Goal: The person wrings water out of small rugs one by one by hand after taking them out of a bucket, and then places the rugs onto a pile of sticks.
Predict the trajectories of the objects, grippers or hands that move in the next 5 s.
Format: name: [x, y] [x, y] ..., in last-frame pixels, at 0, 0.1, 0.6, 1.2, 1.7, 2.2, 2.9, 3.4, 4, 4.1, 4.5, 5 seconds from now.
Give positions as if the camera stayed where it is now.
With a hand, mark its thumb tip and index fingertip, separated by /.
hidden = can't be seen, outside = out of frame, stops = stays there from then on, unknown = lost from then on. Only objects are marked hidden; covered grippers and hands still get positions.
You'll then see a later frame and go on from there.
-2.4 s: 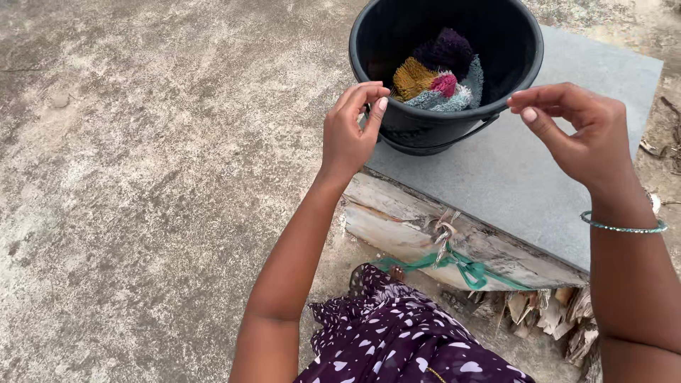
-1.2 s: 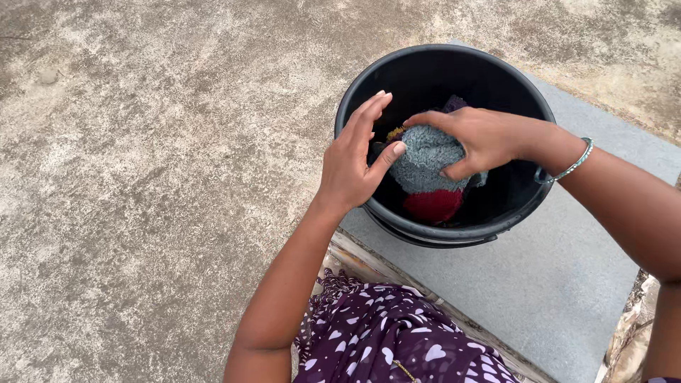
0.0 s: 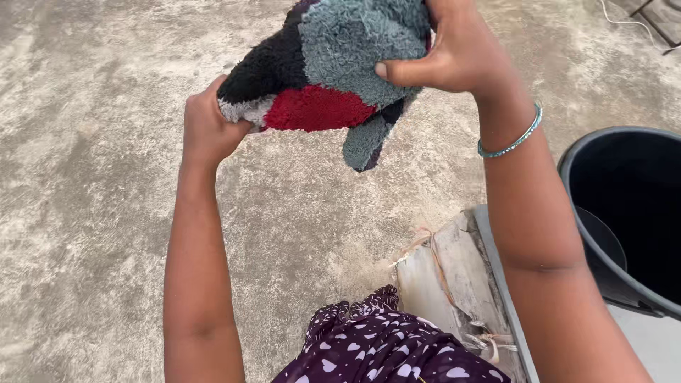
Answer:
multicolored shaggy patchwork rug: [330, 74] [300, 98] [175, 240] outside outside outside hidden hidden hidden hidden hidden hidden
left hand: [259, 120]/[248, 84] [216, 132]/[201, 106] [190, 224]/[193, 220] outside outside outside unknown
right hand: [377, 87]/[374, 18] [356, 110]/[351, 36] [233, 245]/[187, 186] outside outside outside unknown

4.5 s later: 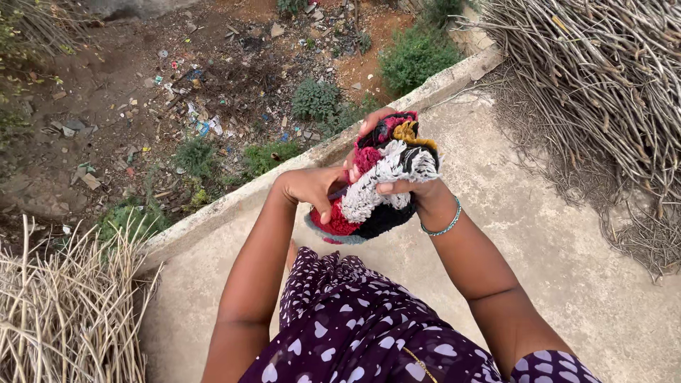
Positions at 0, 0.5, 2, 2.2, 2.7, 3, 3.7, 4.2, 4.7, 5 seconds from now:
multicolored shaggy patchwork rug: [378, 181] [351, 161] [370, 181] [368, 174] [344, 137] [347, 160] [345, 160] [354, 157] [346, 136] [348, 129]
left hand: [327, 227]/[369, 175] [366, 182]/[374, 158] [379, 141]/[374, 139] [381, 132]/[372, 131] [353, 142]/[361, 129] [325, 171]/[377, 162] [374, 157]/[372, 143] [375, 135]/[362, 123] [373, 151]/[350, 122] [311, 164]/[333, 183]
right hand: [379, 187]/[370, 126] [319, 106]/[335, 64] [322, 128]/[314, 117] [325, 117]/[317, 105] [335, 84]/[326, 63] [374, 109]/[329, 83] [317, 109]/[325, 104] [321, 99]/[329, 93] [338, 108]/[354, 82] [347, 122]/[357, 95]

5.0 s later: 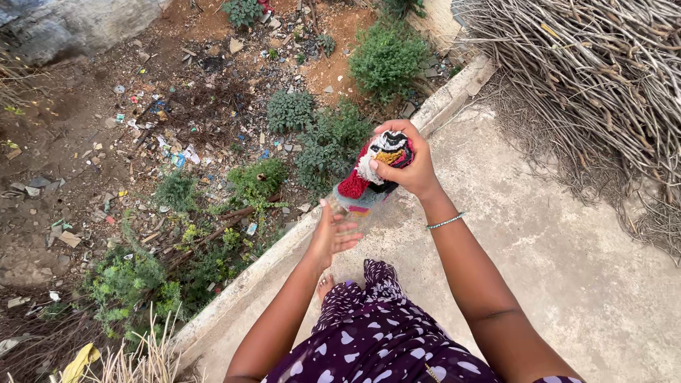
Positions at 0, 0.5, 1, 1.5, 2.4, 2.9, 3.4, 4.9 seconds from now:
multicolored shaggy patchwork rug: [375, 170] [371, 199] [366, 224] [386, 205] [387, 162] [376, 196] [385, 218] [396, 188]
left hand: [327, 198]/[349, 211] [348, 166]/[382, 161] [338, 194]/[385, 183] [389, 262]/[403, 238] [398, 189]/[374, 187] [378, 197]/[368, 186] [391, 193]/[408, 200] [416, 208]/[408, 199]
right hand: [373, 162]/[382, 133] [368, 271]/[368, 248] [421, 184]/[371, 164] [392, 165]/[371, 149] [349, 179]/[358, 179] [358, 162]/[360, 169] [428, 182]/[405, 198] [385, 139]/[387, 140]

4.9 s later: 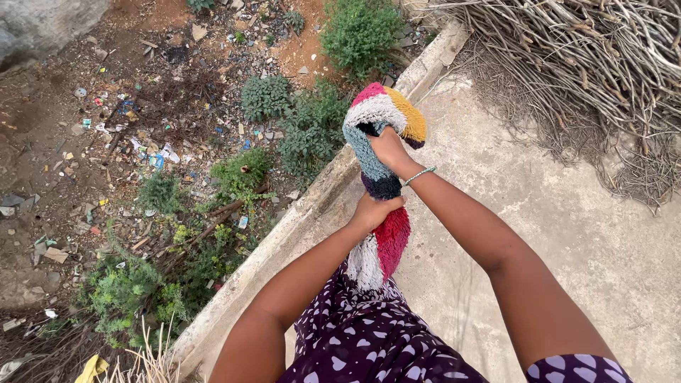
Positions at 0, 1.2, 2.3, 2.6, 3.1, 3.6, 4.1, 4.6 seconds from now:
multicolored shaggy patchwork rug: [381, 181] [367, 202] [378, 186] [383, 186] [383, 202] [388, 187] [376, 179] [343, 207]
left hand: [403, 200]/[394, 191] [339, 156]/[368, 147] [399, 205]/[362, 154] [385, 197]/[373, 179] [338, 214]/[386, 216] [408, 214]/[389, 181] [398, 189]/[360, 155] [309, 178]/[364, 175]
right hand: [363, 132]/[366, 132] [406, 142]/[400, 143] [374, 126]/[390, 86] [379, 125]/[396, 86] [462, 111]/[431, 53] [368, 114]/[374, 98] [355, 119]/[371, 101] [426, 104]/[376, 25]

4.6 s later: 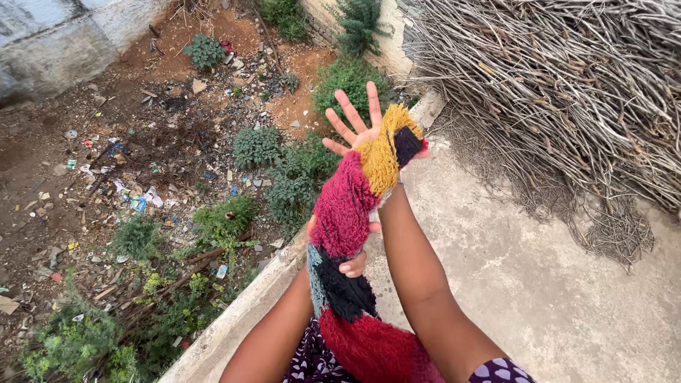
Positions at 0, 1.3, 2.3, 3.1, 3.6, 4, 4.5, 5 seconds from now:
multicolored shaggy patchwork rug: [346, 239] [367, 240] [355, 202] [374, 210] [363, 227] [353, 222] [349, 203] [341, 202]
left hand: [315, 211]/[368, 210] [387, 215]/[383, 206] [369, 186]/[337, 165] [326, 249]/[391, 208] [389, 225]/[378, 204] [368, 182]/[356, 171] [354, 155]/[349, 163] [345, 163]/[316, 160]
right hand: [427, 148]/[385, 81] [314, 177]/[316, 161] [318, 130]/[331, 121] [457, 145]/[434, 127] [326, 148]/[332, 144] [294, 165]/[294, 153] [290, 149]/[287, 142] [281, 144]/[283, 134]

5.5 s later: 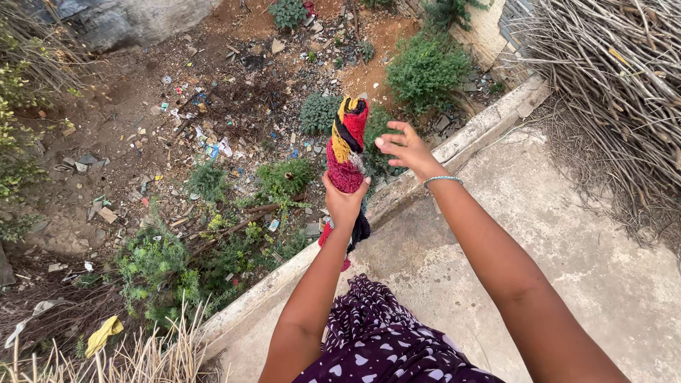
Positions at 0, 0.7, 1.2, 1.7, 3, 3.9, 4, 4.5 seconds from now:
multicolored shaggy patchwork rug: [346, 176] [382, 190] [293, 230] [316, 303] [381, 293] [273, 310] [281, 314] [507, 299]
left hand: [369, 179]/[329, 168] [398, 211]/[359, 183] [324, 223]/[294, 218] [276, 351]/[277, 320] [263, 314]/[278, 294] [332, 363]/[315, 273] [363, 374]/[346, 286] [468, 348]/[490, 303]
right hand: [376, 143]/[385, 124] [418, 174]/[412, 155] [426, 224]/[394, 235] [419, 168]/[394, 164] [477, 207]/[469, 160] [454, 211]/[442, 204] [441, 212]/[430, 210] [404, 184]/[407, 179]

